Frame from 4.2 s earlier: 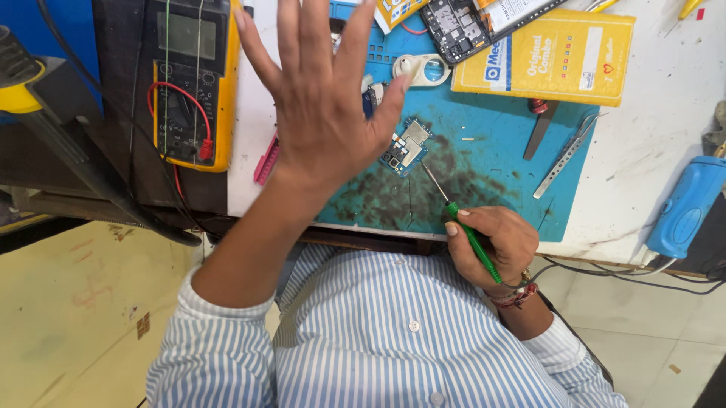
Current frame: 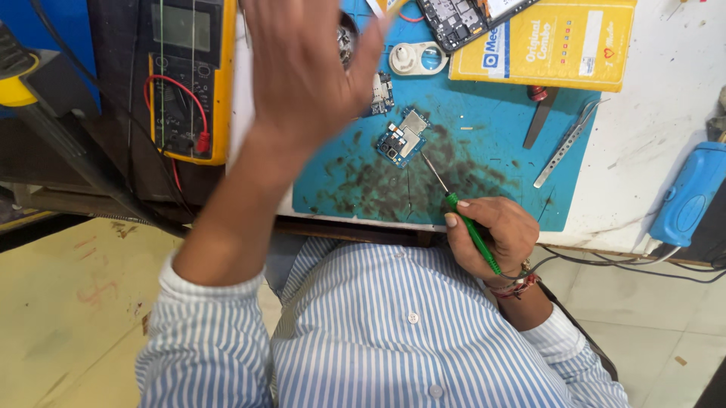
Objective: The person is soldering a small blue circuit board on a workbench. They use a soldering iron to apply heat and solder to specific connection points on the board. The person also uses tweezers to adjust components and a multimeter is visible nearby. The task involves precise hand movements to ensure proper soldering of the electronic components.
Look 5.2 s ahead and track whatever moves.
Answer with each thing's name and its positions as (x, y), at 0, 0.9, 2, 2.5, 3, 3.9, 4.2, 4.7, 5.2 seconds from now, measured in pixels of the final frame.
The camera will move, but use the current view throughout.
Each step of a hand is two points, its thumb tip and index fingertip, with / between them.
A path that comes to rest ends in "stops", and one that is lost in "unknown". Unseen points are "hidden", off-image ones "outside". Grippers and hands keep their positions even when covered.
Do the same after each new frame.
right hand: (453, 210)/(464, 204) (449, 211)/(460, 207) (450, 213)/(460, 207) (446, 215)/(457, 210) (447, 212)/(456, 204) (439, 211)/(448, 203) (439, 211)/(446, 205) (443, 206)/(451, 198) (443, 208)/(453, 199)

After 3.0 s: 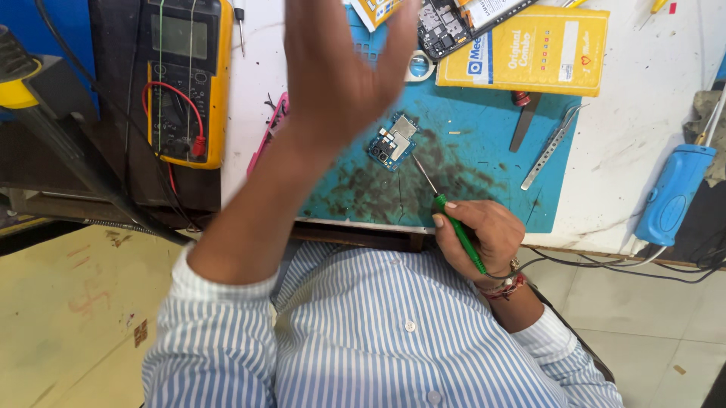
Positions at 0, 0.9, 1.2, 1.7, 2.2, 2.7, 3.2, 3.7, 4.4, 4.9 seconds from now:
left hand: (397, 27)/(369, 4) (392, 176)/(379, 123) (392, 176)/(380, 126) stops

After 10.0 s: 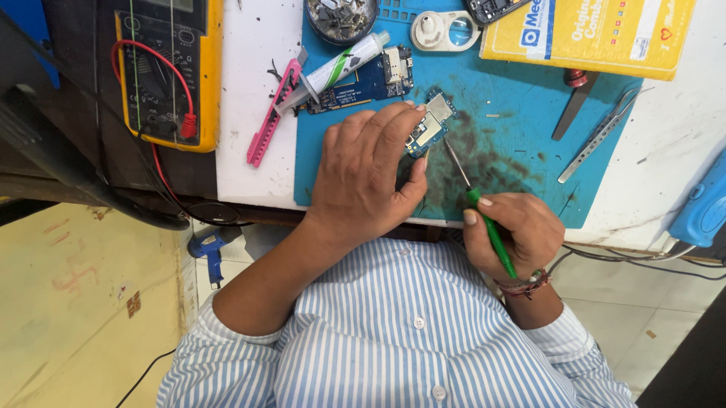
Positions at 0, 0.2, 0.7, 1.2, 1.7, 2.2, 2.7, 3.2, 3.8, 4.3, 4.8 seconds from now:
green-handled soldering iron: (479, 206) (488, 203) (480, 192) (452, 160) (446, 155) (445, 156) (440, 157) (440, 157) (463, 167) (479, 212) (479, 211)
long dark blue circuit board: (366, 80) (366, 80) (389, 75) (383, 72) (381, 73) (382, 73) (380, 73) (379, 72) (379, 76) (367, 85) (367, 85)
white and green flux syringe: (337, 69) (337, 69) (345, 58) (323, 49) stops
left hand: (421, 164)/(417, 107) (423, 165)/(417, 109) (381, 122)/(378, 69) (377, 104)/(381, 68) (366, 98)/(379, 68) (365, 98)/(380, 67) (375, 97)/(382, 65) (369, 99)/(383, 65) (375, 103)/(382, 68) (416, 172)/(410, 135) (421, 171)/(418, 144)
right hand: (474, 205)/(485, 203) (482, 203)/(495, 197) (472, 199)/(483, 187) (445, 168)/(454, 152) (436, 165)/(446, 150) (436, 164)/(444, 150) (434, 166)/(440, 152) (433, 167)/(440, 151) (457, 172)/(469, 158) (474, 214)/(482, 208) (472, 211)/(481, 206)

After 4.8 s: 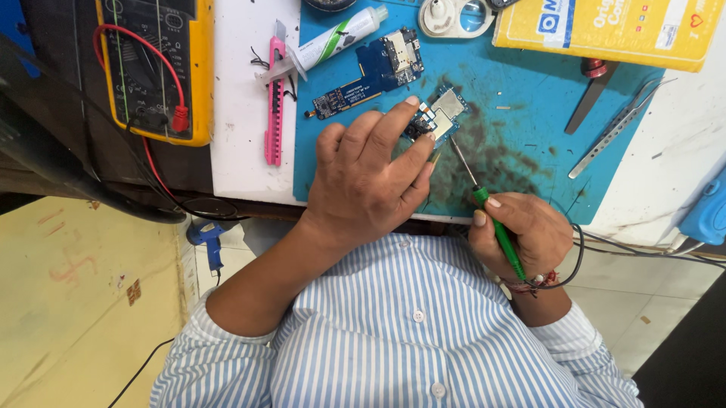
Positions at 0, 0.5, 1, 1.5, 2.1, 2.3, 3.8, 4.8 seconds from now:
green-handled soldering iron: (487, 207) (486, 208) (489, 207) (492, 201) (493, 200) (491, 202) (504, 201) (488, 203)
left hand: (428, 166)/(426, 137) (428, 164)/(428, 138) (428, 164)/(426, 141) (428, 165)/(426, 141) (430, 162)/(427, 141) (429, 162)/(427, 140) (429, 165)/(425, 124) (369, 112)/(364, 72)
right hand: (479, 207)/(489, 203) (480, 206)/(491, 204) (482, 206)/(492, 202) (488, 202)/(498, 198) (488, 200)/(497, 196) (486, 202)/(495, 199) (494, 207)/(508, 192) (478, 206)/(491, 199)

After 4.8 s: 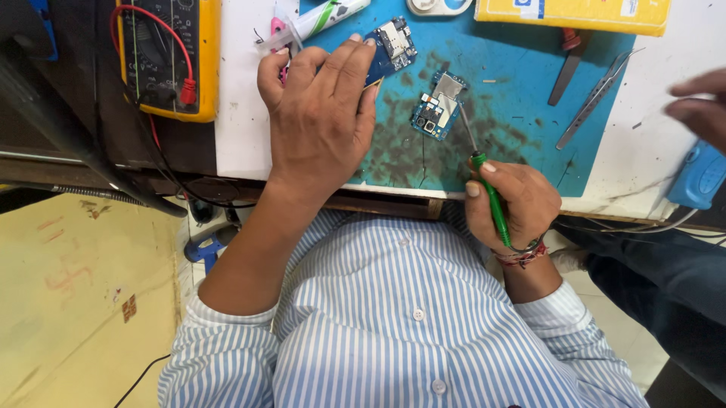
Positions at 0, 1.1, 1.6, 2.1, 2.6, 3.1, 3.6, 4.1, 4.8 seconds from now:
green-handled soldering iron: (483, 173) (716, 214) (605, 10) (580, 25) (543, 47) (596, 126) hidden hidden (628, 123)
long dark blue circuit board: (380, 57) (369, 66) (369, 68) (370, 68) (375, 68) (362, 91) stops
yellow cardboard box: (573, 11) (573, 11) outside hidden hidden hidden hidden hidden hidden
flat metal file: (564, 77) (564, 77) (564, 77) (564, 77) (564, 77) (564, 77) (606, 100) (643, 114) hidden
left hand: (369, 88)/(364, 47) (365, 103)/(367, 73) (368, 107)/(362, 68) (368, 103)/(362, 64) (374, 101)/(371, 60) (359, 124)/(352, 99) stops
right hand: (474, 178)/(486, 169) outside (585, 26)/outside (629, 12)/outside (538, 80)/(553, 37) (569, 89)/(554, 76) (629, 16)/(624, 23) (666, 105)/(664, 102) (600, 122)/(589, 102)

